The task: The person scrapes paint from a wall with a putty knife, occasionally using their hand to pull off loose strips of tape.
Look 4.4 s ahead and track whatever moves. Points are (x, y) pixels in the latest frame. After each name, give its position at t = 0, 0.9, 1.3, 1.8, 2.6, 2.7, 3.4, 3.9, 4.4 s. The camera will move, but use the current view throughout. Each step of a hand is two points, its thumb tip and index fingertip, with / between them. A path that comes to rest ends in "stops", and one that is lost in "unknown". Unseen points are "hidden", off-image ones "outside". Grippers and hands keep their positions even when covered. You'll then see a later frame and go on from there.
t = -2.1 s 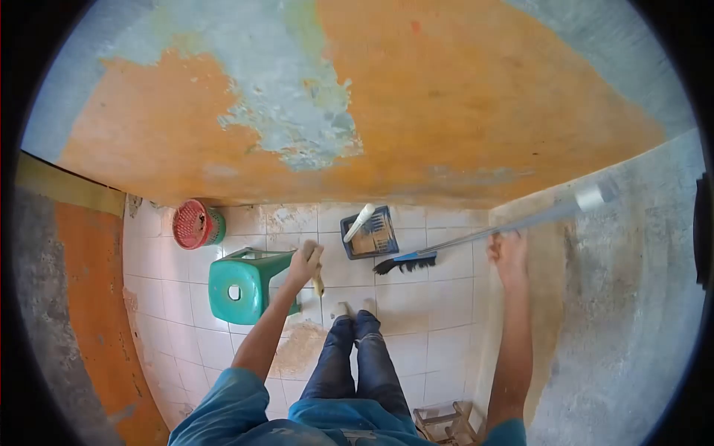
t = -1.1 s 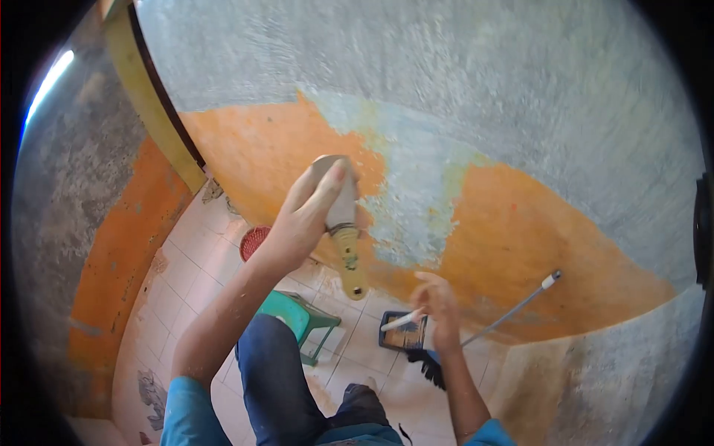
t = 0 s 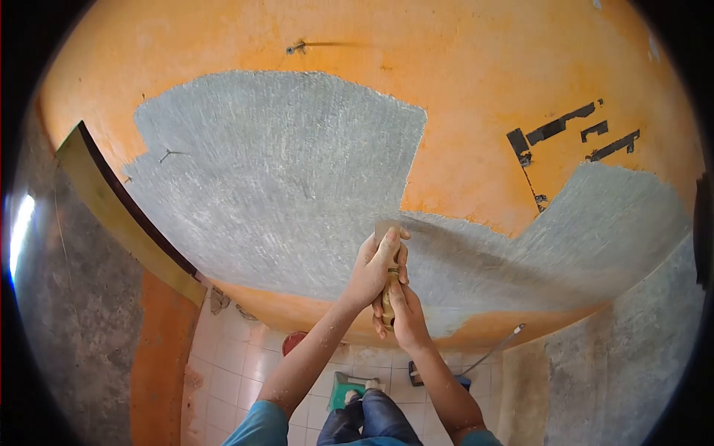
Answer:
putty knife with yellowish handle: (392, 271) (395, 259) (392, 256) (390, 250) (402, 234) (410, 217) (415, 182) (411, 173) (413, 176)
left hand: (395, 230)/(406, 239) (401, 215)/(409, 232) (401, 208)/(410, 226) (402, 205)/(409, 224) (403, 183)/(420, 202) (409, 158)/(427, 181) (419, 111)/(433, 143) (415, 105)/(427, 140) (419, 111)/(430, 146)
right hand: (395, 284)/(380, 297) (398, 269)/(380, 280) (394, 264)/(375, 272) (394, 260)/(375, 273) (415, 247)/(394, 261) (422, 237)/(399, 251) (426, 207)/(397, 230) (418, 198)/(394, 219) (419, 198)/(393, 217)

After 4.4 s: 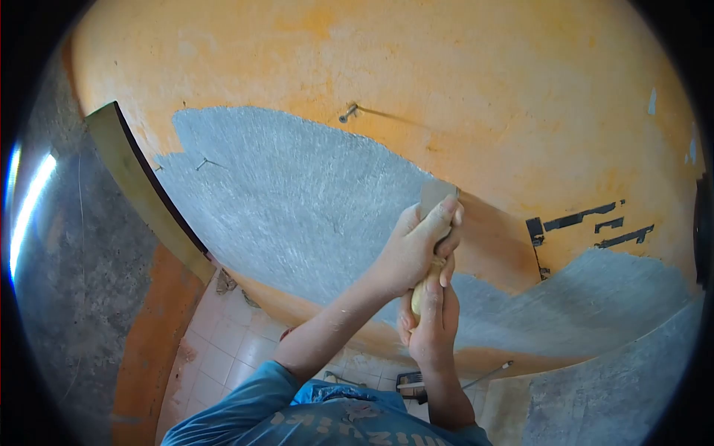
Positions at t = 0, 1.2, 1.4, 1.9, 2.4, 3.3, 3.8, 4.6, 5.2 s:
putty knife with yellowish handle: (434, 256) (434, 257) (419, 259) (414, 249) (422, 252) (401, 288) (396, 300) (401, 302) (407, 289)
left hand: (452, 201)/(454, 231) (456, 196)/(457, 224) (441, 203)/(441, 231) (440, 194)/(441, 223) (448, 193)/(449, 224) (415, 258)/(417, 280) (413, 272)/(409, 294) (417, 275)/(415, 292) (424, 263)/(421, 282)
right hand: (435, 276)/(410, 285) (437, 274)/(409, 283) (421, 274)/(397, 284) (415, 270)/(389, 277) (424, 271)/(398, 275) (402, 302)/(383, 303) (398, 309)/(382, 310) (402, 310)/(387, 316) (407, 300)/(392, 306)

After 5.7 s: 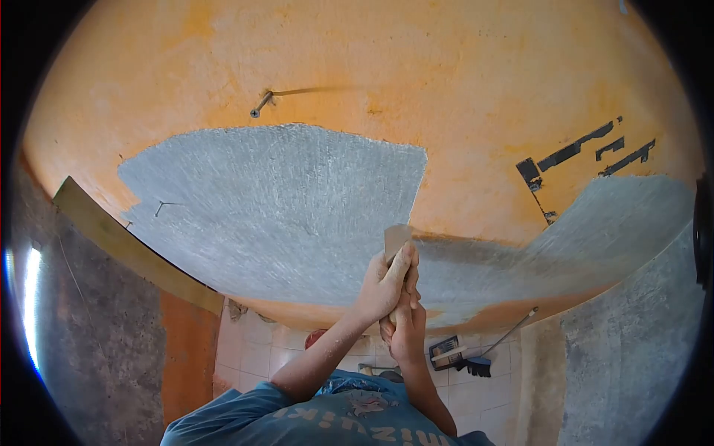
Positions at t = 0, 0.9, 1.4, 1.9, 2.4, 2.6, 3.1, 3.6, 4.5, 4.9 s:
putty knife with yellowish handle: (400, 279) (401, 278) (400, 276) (401, 269) (403, 268) (406, 259) (410, 248) (412, 253) (417, 236) (405, 270)
left hand: (409, 244)/(414, 266) (415, 241)/(419, 262) (416, 236)/(420, 258) (415, 227)/(421, 251) (415, 224)/(421, 249) (420, 216)/(425, 239) (427, 200)/(434, 225) (428, 206)/(437, 230) (436, 184)/(445, 211) (421, 222)/(427, 242)
right hand: (403, 294)/(388, 305) (409, 289)/(391, 297) (407, 288)/(387, 296) (409, 282)/(388, 291) (412, 278)/(391, 285) (413, 274)/(392, 277) (423, 267)/(395, 266) (424, 272)/(390, 277) (433, 261)/(398, 278) (412, 285)/(388, 293)

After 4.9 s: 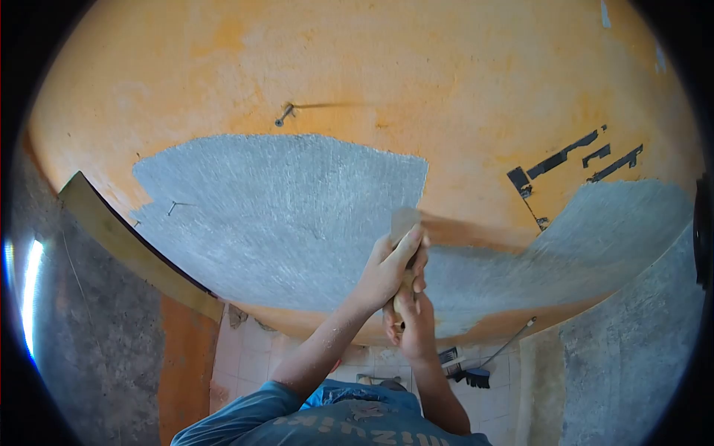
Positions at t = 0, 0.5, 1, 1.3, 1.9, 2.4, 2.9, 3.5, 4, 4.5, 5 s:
putty knife with yellowish handle: (406, 270) (398, 293) (398, 285) (398, 287) (402, 284) (399, 285) (400, 281) (404, 274) (408, 261) (407, 272) (406, 264)
left hand: (421, 226)/(426, 245) (411, 255)/(414, 275) (411, 250)/(413, 273) (411, 256)/(413, 277) (413, 254)/(416, 276) (411, 257)/(413, 277) (413, 250)/(414, 276) (416, 241)/(418, 265) (423, 226)/(426, 253) (420, 236)/(425, 259) (423, 226)/(427, 252)
right hand: (412, 284)/(390, 292) (403, 300)/(385, 308) (401, 297)/(384, 305) (403, 300)/(389, 298) (403, 299)/(397, 303) (401, 300)/(391, 302) (402, 297)/(392, 298) (408, 290)/(398, 297) (413, 279)/(401, 282) (411, 289)/(395, 289) (410, 279)/(399, 278)

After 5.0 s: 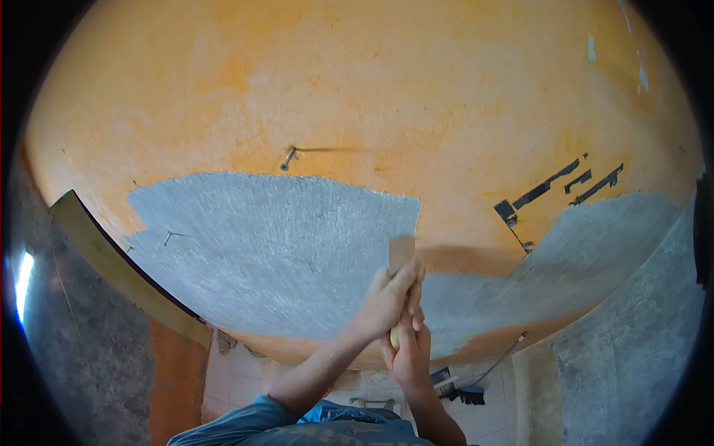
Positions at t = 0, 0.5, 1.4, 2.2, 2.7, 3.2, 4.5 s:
putty knife with yellowish handle: (402, 294) (404, 290) (414, 272) (394, 320) (399, 305) (397, 316) (398, 274)
left hand: (416, 259)/(420, 282) (419, 254)/(423, 276) (428, 236)/(432, 255) (404, 286)/(411, 303) (410, 267)/(412, 291) (408, 280)/(407, 307) (404, 233)/(421, 248)
right hand: (405, 308)/(395, 307) (411, 309)/(391, 310) (420, 297)/(396, 300) (398, 332)/(383, 340) (404, 319)/(391, 332) (399, 330)/(387, 340) (403, 288)/(382, 299)

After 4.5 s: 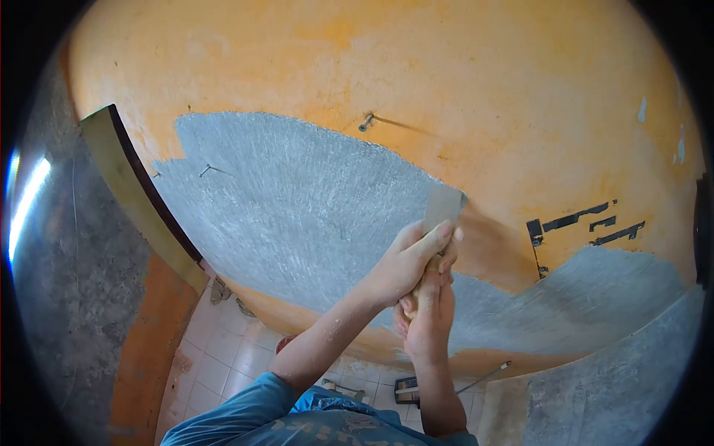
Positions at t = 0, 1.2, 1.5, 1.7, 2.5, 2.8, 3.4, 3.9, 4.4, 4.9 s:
putty knife with yellowish handle: (433, 256) (412, 242) (420, 239) (417, 265) (409, 303) stops
left hand: (450, 220)/(459, 239) (432, 205)/(440, 229) (440, 195)/(448, 222) (437, 226)/(442, 248) (422, 273)/(422, 296) (425, 276)/(422, 299) (427, 272)/(424, 296) (429, 266)/(429, 289) (430, 267)/(433, 284) (429, 268)/(433, 283)
right hand: (434, 271)/(411, 277) (403, 259)/(386, 264) (416, 255)/(397, 260) (416, 275)/(398, 280) (406, 322)/(397, 312) (405, 326)/(394, 315) (406, 325)/(402, 305) (414, 320)/(404, 298) (410, 320)/(392, 310) (412, 321)/(394, 311)

